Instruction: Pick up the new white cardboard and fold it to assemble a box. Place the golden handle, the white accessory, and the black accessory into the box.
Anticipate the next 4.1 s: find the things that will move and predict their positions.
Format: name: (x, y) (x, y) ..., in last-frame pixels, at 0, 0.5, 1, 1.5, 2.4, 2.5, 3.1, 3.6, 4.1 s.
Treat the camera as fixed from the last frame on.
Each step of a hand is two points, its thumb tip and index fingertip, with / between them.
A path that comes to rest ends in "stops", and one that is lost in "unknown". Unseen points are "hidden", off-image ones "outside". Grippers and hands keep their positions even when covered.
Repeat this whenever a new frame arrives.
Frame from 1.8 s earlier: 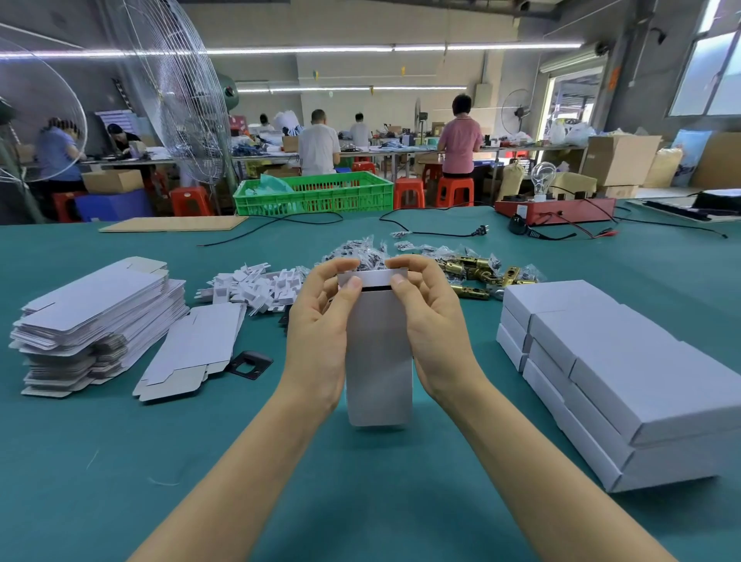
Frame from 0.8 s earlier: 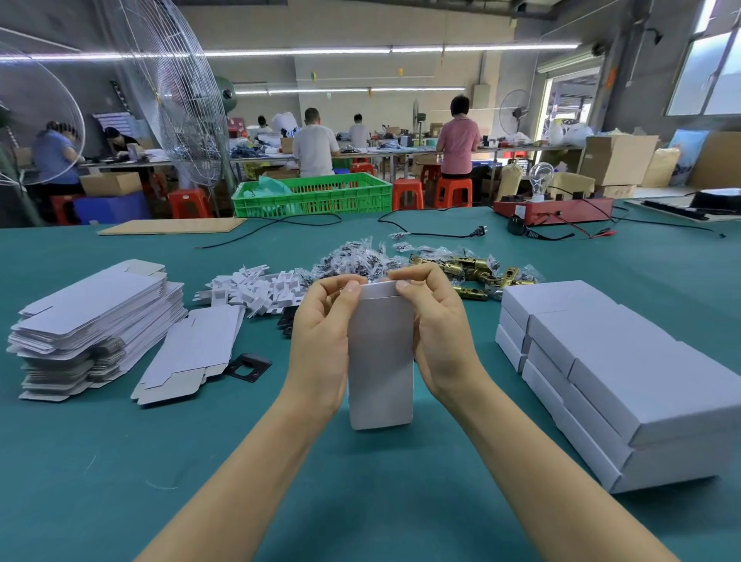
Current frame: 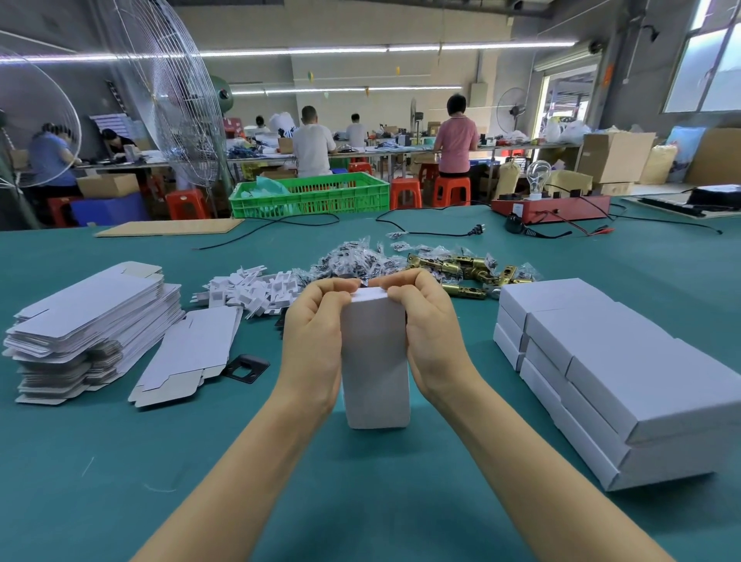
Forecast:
white cardboard box: (375, 358) (371, 325) (392, 321) (375, 324) (352, 353) (352, 351) (353, 350) (353, 350) (362, 348)
black strike plate: hidden hidden hidden hidden hidden hidden hidden (438, 331) (427, 348)
black square-holed plate: hidden hidden hidden hidden (420, 350) (416, 351) (401, 365) (413, 364) (413, 364)
left hand: (343, 299)/(360, 290) (347, 281)/(363, 270) (378, 314)/(389, 281) (381, 343)/(369, 321) (378, 351)/(354, 332) (374, 351)/(354, 333) (367, 353)/(354, 336) (367, 354)/(354, 335) (376, 353)/(365, 336)
right hand: (388, 289)/(376, 288) (399, 256)/(363, 297) (378, 297)/(363, 292) (387, 340)/(383, 314) (405, 357)/(424, 327) (407, 355)/(418, 341) (411, 349)/(413, 352) (437, 332)/(446, 312) (429, 338)/(431, 328)

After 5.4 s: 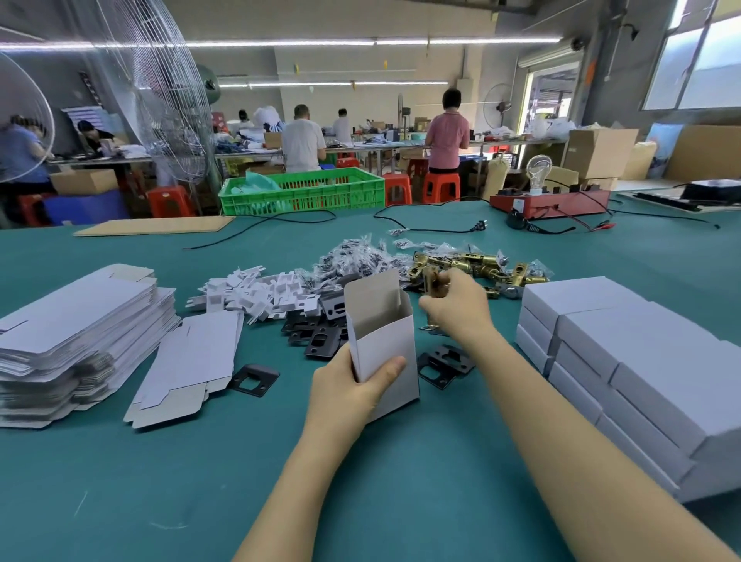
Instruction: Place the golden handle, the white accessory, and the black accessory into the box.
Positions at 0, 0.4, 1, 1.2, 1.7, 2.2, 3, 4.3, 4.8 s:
golden latch handle: (433, 282) (457, 264) (451, 263) (425, 273) (407, 293) (407, 298) hidden hidden hidden
left hand: (399, 358)/(385, 343) (400, 358)/(387, 343) (409, 365)/(395, 352) (409, 363)/(395, 356) stops
right hand: (423, 298)/(432, 291) (463, 256)/(467, 254) (436, 229)/(436, 241) (404, 233)/(431, 238) (371, 256)/(409, 252) (371, 292)/(405, 267) (464, 301)/(473, 297) unknown

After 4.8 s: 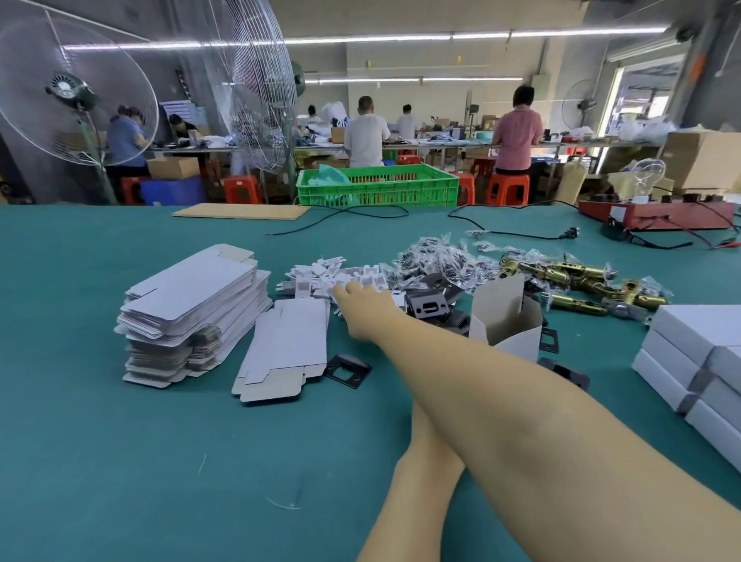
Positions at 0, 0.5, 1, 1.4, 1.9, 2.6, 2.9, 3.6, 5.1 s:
white plastic accessory: hidden hidden (540, 218) (522, 314) (506, 332) (561, 329) hidden hidden hidden
black strike plate: (565, 373) (565, 373) (565, 373) (565, 373) (565, 373) (565, 373) (565, 373) (560, 375) (581, 273)

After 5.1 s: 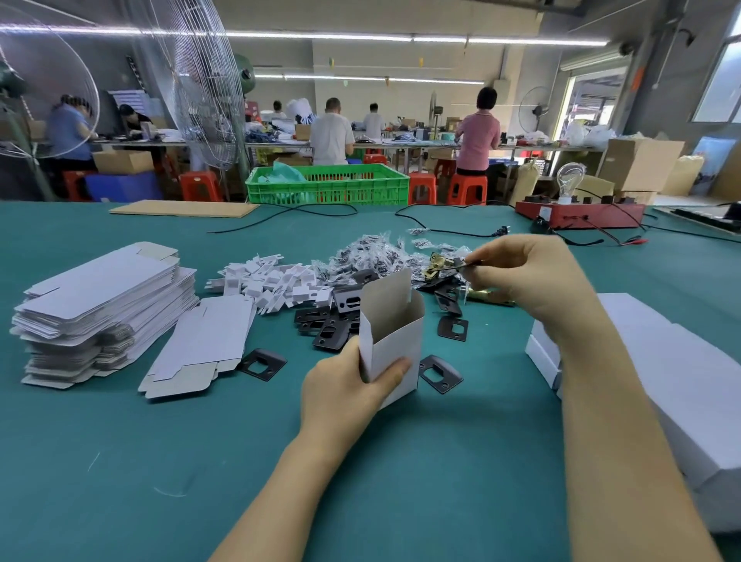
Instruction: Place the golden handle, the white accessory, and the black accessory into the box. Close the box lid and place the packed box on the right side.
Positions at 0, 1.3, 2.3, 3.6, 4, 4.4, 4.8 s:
white cardboard box: (393, 345) (394, 349) (409, 359) (409, 361) stops
left hand: (404, 359)/(381, 351) (407, 359)/(380, 350) (416, 329)/(418, 320) (388, 315)/(408, 295) (387, 313)/(405, 310) (418, 322)/(409, 318) (394, 329)/(397, 299)
right hand: (467, 276)/(464, 265) (413, 292)/(390, 286) (444, 312)/(394, 321) (433, 315)/(423, 285) (446, 319)/(423, 319) (443, 321)/(423, 319) (448, 329)/(439, 308)

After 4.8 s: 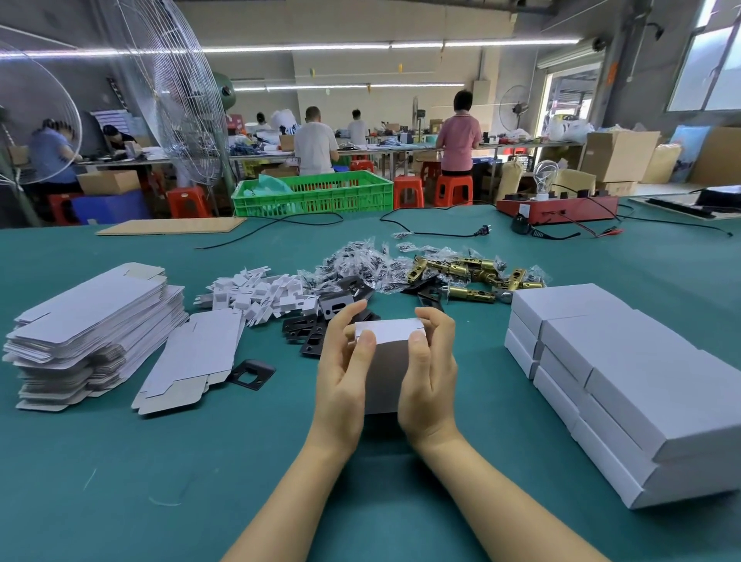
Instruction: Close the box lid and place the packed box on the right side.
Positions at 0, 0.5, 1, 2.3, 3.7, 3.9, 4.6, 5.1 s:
white cardboard box: (387, 366) (389, 365) (389, 367) (405, 366) (559, 240) (573, 281) (564, 296) (583, 293)
left hand: (370, 333)/(372, 305) (370, 329)/(378, 311) (369, 332)/(382, 322) (385, 351)/(385, 340) (350, 329)/(369, 363) (351, 329)/(369, 364) (355, 330)/(372, 366) (354, 335)/(371, 362)
right hand: (420, 330)/(412, 310) (413, 329)/(407, 307) (415, 328)/(407, 316) (417, 329)/(428, 332) (517, 249)/(578, 219) (524, 274)/(588, 253) (524, 295)/(585, 270) (509, 283)/(581, 257)

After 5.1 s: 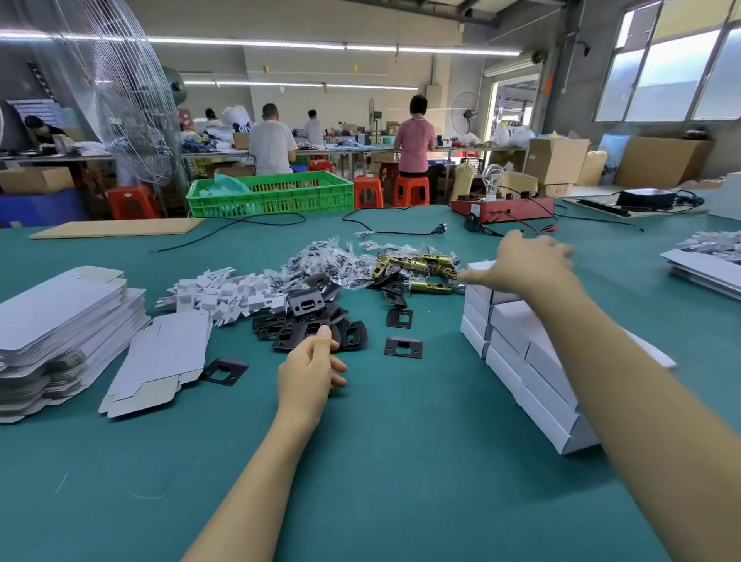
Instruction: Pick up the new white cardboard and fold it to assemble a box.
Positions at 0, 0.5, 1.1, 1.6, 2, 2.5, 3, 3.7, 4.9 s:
white cardboard box blank: (161, 356) (161, 356) (164, 353) (168, 348) (365, 317) (358, 318) (355, 312) (359, 311) (350, 318)
left hand: (322, 327)/(339, 351) (331, 347)/(341, 354) (215, 355)/(172, 342) (177, 348)/(185, 357) (353, 346)/(348, 352) (344, 357)/(338, 327) (346, 353)/(346, 322) (339, 347)/(343, 325) (339, 342)/(350, 340)
right hand: (459, 274)/(518, 250) (348, 348)/(366, 376) (356, 346)/(361, 369) (355, 346)/(362, 370) (358, 318)/(355, 344) (369, 336)/(364, 321) (347, 362)/(378, 293) (367, 348)/(382, 292) (361, 319)/(353, 331)

